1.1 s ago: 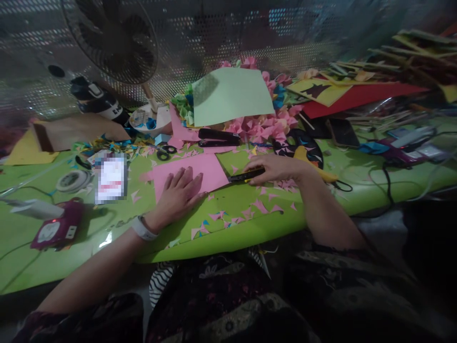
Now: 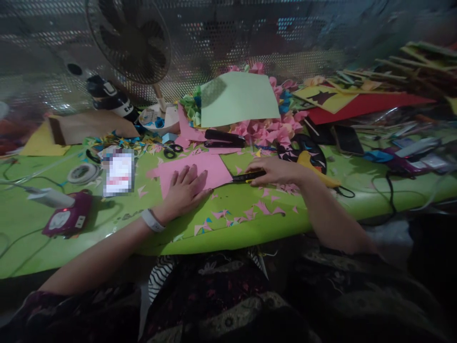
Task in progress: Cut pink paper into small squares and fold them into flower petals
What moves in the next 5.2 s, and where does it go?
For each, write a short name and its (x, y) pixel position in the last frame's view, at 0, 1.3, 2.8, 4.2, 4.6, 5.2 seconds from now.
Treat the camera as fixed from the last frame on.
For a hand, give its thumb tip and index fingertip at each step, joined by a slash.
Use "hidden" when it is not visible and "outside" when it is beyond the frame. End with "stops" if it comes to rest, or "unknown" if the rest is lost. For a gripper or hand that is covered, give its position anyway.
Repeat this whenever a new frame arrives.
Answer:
yellow and black utility knife: (251, 175) (240, 182) (224, 189) (195, 197) (188, 215) (269, 162)
left hand: (209, 191)/(206, 172) (211, 187)/(207, 169) (188, 182)/(195, 171) (189, 183)/(197, 172) (188, 182)/(196, 172) (185, 190)/(198, 180)
right hand: (250, 183)/(243, 176) (241, 187)/(234, 180) (226, 193)/(222, 188) (201, 201)/(196, 197) (196, 216)/(189, 212) (229, 185)/(221, 169)

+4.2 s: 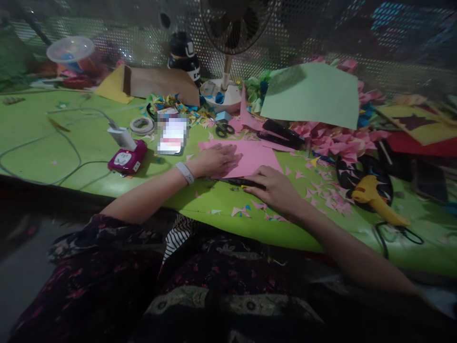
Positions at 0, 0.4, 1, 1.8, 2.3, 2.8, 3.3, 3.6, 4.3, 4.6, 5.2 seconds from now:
yellow and black utility knife: (244, 182) (233, 196) (329, 175) stops
pink paper sheet: (241, 159) (241, 159) (241, 159) (241, 159) (241, 159) (249, 161) (248, 165) (250, 163) (251, 161) (250, 162) (258, 163)
left hand: (233, 167)/(242, 159) (233, 166)/(241, 159) (229, 172)/(243, 167) (235, 191)/(243, 170) (236, 185)/(243, 169) (237, 188)/(242, 169) (237, 190)/(242, 168) (239, 187)/(244, 168) (239, 188)/(247, 170) (241, 186)/(245, 170) (239, 190)/(247, 181)
right hand: (244, 188)/(238, 182) (237, 200)/(230, 194) (276, 183)/(271, 165) (269, 188)/(263, 178) (267, 187)/(262, 177) unknown

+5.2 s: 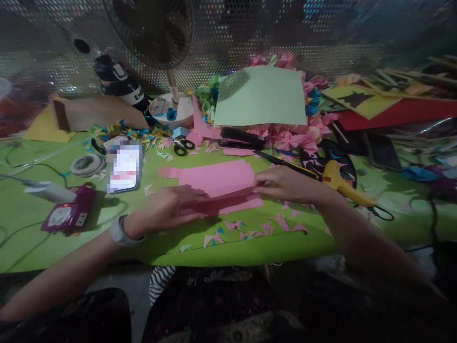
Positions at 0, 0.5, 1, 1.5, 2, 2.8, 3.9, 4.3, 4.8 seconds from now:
left hand: (203, 215)/(211, 201) (199, 214)/(205, 207) (198, 197)/(199, 194) (227, 236)/(229, 193) stops
right hand: (252, 191)/(258, 196) (228, 189)/(224, 169) (242, 189)/(252, 194) (243, 184)/(249, 184) (235, 232)/(226, 195) (234, 236)/(226, 198) (236, 231)/(227, 193) (236, 229)/(228, 193) (233, 232)/(228, 197)

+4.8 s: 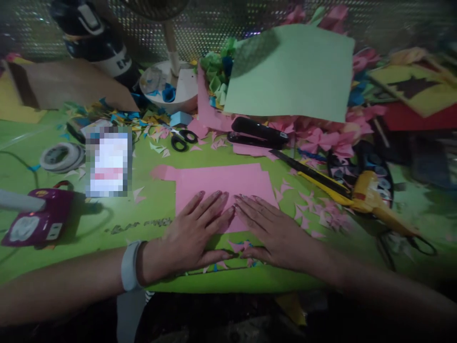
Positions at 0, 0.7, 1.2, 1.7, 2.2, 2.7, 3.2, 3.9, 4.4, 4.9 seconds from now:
left hand: (230, 259)/(235, 210) (221, 261)/(234, 212) (188, 273)/(194, 217) (191, 274)/(194, 213) (189, 273)/(195, 214) (225, 221)/(205, 218) (235, 222)/(214, 227) (175, 193)/(163, 200) (218, 197)/(203, 184) (221, 201)/(215, 181)
right hand: (238, 252)/(234, 208) (244, 258)/(236, 207) (278, 245)/(269, 205) (210, 219)/(228, 227) (269, 220)/(297, 220) (240, 216)/(259, 218) (239, 220)/(259, 214) (230, 209)/(245, 210) (310, 184)/(310, 170) (307, 185)/(308, 171)

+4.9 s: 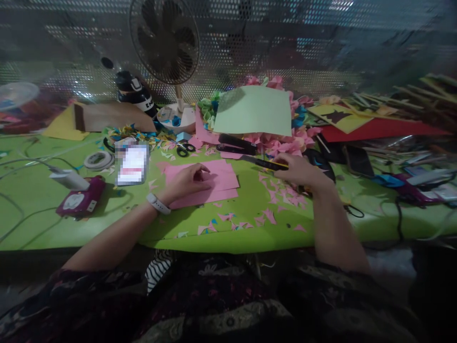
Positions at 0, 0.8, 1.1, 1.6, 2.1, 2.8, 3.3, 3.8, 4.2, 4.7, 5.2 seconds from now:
yellow and black utility knife: (273, 166) (265, 177) (267, 182) (261, 180) (261, 182) (250, 185) (244, 187) (238, 188) (241, 183) (232, 185) (228, 187)
left hand: (213, 185)/(209, 174) (210, 185)/(210, 179) (211, 185)/(213, 183) (219, 205)/(225, 180) (220, 205)/(226, 179) (220, 205)/(222, 174) unknown
right hand: (272, 175)/(273, 167) (271, 186)/(257, 176) (273, 188)/(258, 179) (259, 187)/(249, 180) (258, 186)/(247, 181) (248, 188)/(238, 182) (243, 191)/(235, 186) (239, 193)/(230, 186) (241, 187)/(236, 183) (231, 187)/(226, 183) (230, 191)/(225, 186)

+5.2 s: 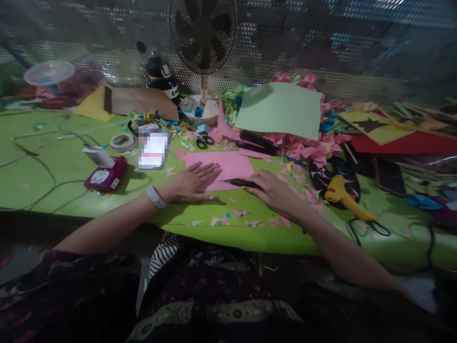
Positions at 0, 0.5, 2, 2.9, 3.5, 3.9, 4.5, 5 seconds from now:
yellow and black utility knife: (248, 184) (234, 186) (219, 187) (219, 195) (292, 177) (304, 187) stops
narrow pink paper strip: hidden hidden hidden hidden (224, 176) (223, 180) (287, 169) (280, 165)
left hand: (215, 200)/(224, 169) (216, 201)/(224, 169) (194, 173)/(196, 171) (198, 179)/(197, 168) (203, 181)/(208, 171) (205, 181)/(211, 170) (205, 170)/(200, 154) (208, 188)/(212, 166)
right hand: (247, 188)/(241, 182) (240, 190)/(232, 185) (226, 190)/(221, 187) (234, 200)/(225, 193) (283, 177)/(280, 170) (235, 184)/(235, 172) (293, 159)/(294, 161) (242, 187)/(233, 179)

